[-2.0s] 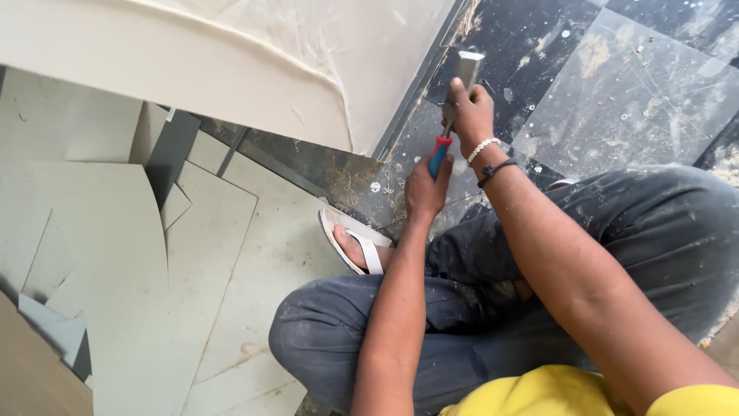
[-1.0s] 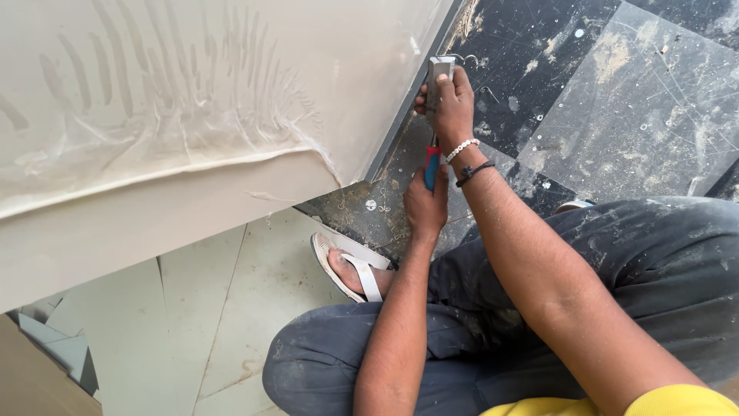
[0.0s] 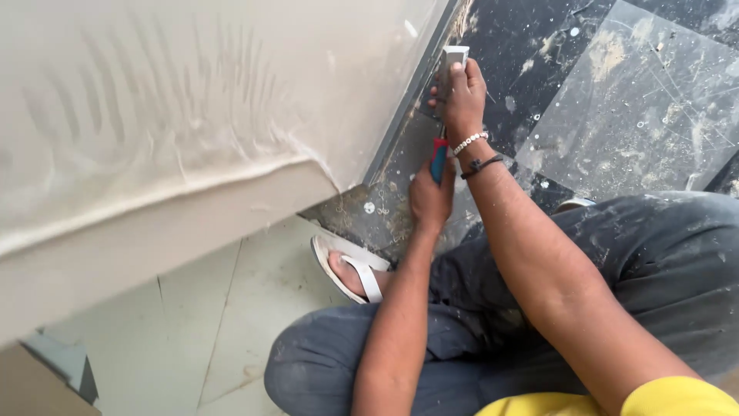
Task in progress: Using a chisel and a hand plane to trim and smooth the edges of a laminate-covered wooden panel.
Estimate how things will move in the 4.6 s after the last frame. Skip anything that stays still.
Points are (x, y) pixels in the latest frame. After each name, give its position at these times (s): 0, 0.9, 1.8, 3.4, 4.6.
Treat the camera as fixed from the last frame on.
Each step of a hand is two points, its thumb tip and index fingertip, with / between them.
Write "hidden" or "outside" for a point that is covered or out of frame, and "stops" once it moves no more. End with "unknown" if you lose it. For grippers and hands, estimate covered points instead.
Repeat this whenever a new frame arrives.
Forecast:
chisel with blue and red handle: (446, 118) (431, 115) outside hidden hidden
red and black hand plane: hidden hidden outside hidden (384, 126)
left hand: (455, 158)/(443, 170) (441, 156)/(433, 171) (345, 199)/(322, 197) (390, 178)/(361, 181) (385, 147)/(368, 144)
right hand: (455, 63)/(446, 62) (432, 57)/(433, 68) (737, 48)/outside unknown

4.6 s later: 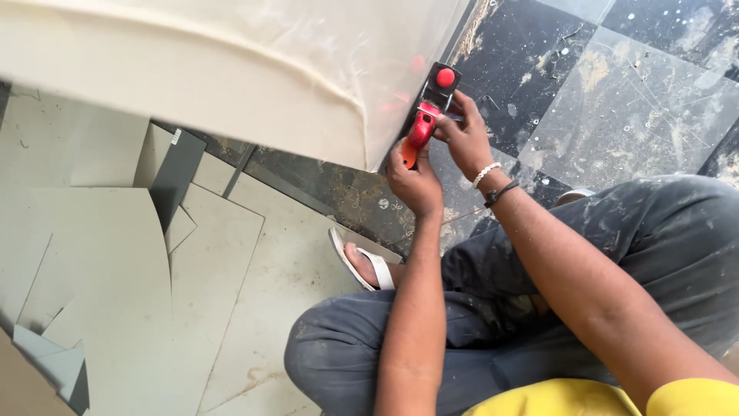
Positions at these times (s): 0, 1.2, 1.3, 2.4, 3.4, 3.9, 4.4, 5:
red and black hand plane: (426, 117) (448, 88) (453, 84) (473, 62) hidden hidden (468, 162) (460, 67)
left hand: (425, 139)/(407, 137) (475, 147)/(449, 108) (484, 141)/(457, 98) (525, 129)/(482, 64) (275, 410)/(260, 400) outside outside (375, 311)/(361, 288)
right hand: (438, 120)/(451, 89) (447, 102)/(463, 86) (452, 99)/(468, 82) (466, 87)/(479, 75) unknown

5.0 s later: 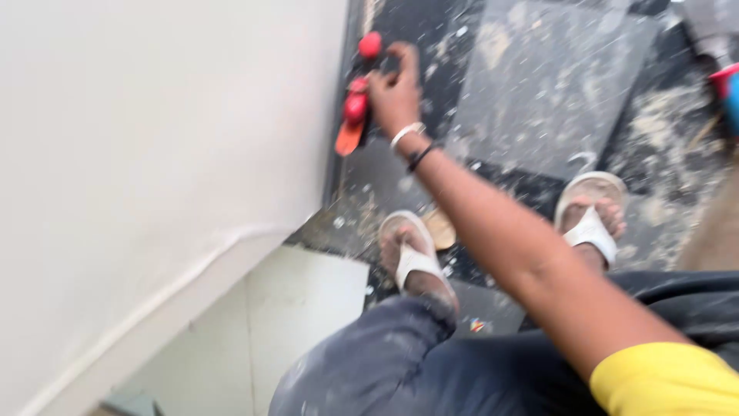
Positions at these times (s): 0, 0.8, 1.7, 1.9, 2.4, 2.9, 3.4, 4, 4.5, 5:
red and black hand plane: (358, 96) (349, 104) (344, 69) (343, 68) (362, 75) (364, 81) (369, 85) (375, 72) (371, 92) (336, 106)
left hand: (359, 316)/(343, 300) (349, 135)/(345, 108) (345, 113)/(343, 81) (349, 109)/(338, 75) (360, 105)/(320, 86) (315, 139)/(329, 140) (304, 133)/(340, 139) (302, 128)/(350, 140) (356, 140)/(355, 147) (317, 144)/(359, 144)
right hand: (372, 81)/(388, 53) (359, 103)/(374, 85) (349, 60)/(367, 18) (340, 55)/(339, 30) (361, 59)/(362, 37) (359, 61)/(362, 38) (364, 63)/(367, 39) (370, 47)/(377, 23) (360, 55)/(369, 34) (330, 82)/(335, 63)

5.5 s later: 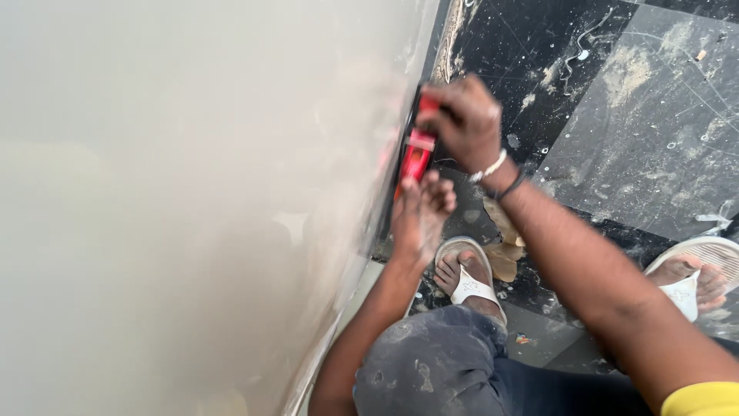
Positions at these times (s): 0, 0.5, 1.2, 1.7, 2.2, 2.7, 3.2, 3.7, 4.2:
red and black hand plane: (420, 142) (409, 186) (416, 140) (451, 17) (404, 197) outside (423, 117) (421, 125) (403, 176)
left hand: (403, 182)/(433, 176) (394, 215)/(421, 212) (403, 177)/(430, 172) (433, 54)/(472, 54) (393, 225)/(416, 222) (426, 21)/(464, 18) (403, 159)/(430, 159) (405, 161)/(432, 159) (387, 202)/(418, 208)
right hand: (416, 115)/(426, 91) (407, 156)/(415, 136) (416, 109)/(421, 90) outside (405, 171)/(410, 152) unknown

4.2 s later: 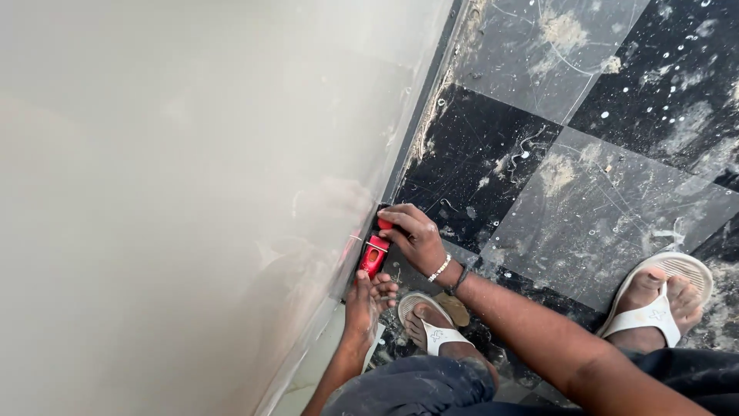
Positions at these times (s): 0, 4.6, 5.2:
red and black hand plane: (375, 247) (418, 37) (429, 13)
left hand: (359, 268)/(386, 275) (402, 72)/(433, 77) (417, 41)/(444, 51)
right hand: (384, 226)/(382, 209) (436, 10)/(432, 1) unknown

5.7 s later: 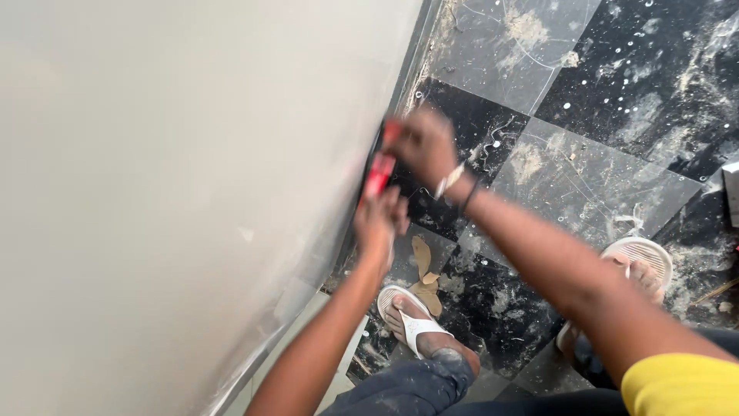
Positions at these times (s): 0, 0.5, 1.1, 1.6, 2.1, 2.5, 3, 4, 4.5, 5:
red and black hand plane: (382, 165) (427, 69) (368, 176) (433, 27) (363, 142) (366, 148) outside (386, 31) (347, 146) outside
left hand: (370, 189)/(398, 194) (413, 102)/(442, 109) (357, 199)/(384, 204) (418, 48)/(453, 61) (354, 168)/(382, 174) (351, 175)/(380, 183) outside/(430, 24) (371, 51)/(404, 68) (338, 174)/(363, 180) outside/(413, 6)
right hand: (388, 140)/(390, 124) (433, 44)/(448, 35) (371, 149)/(378, 133) unknown

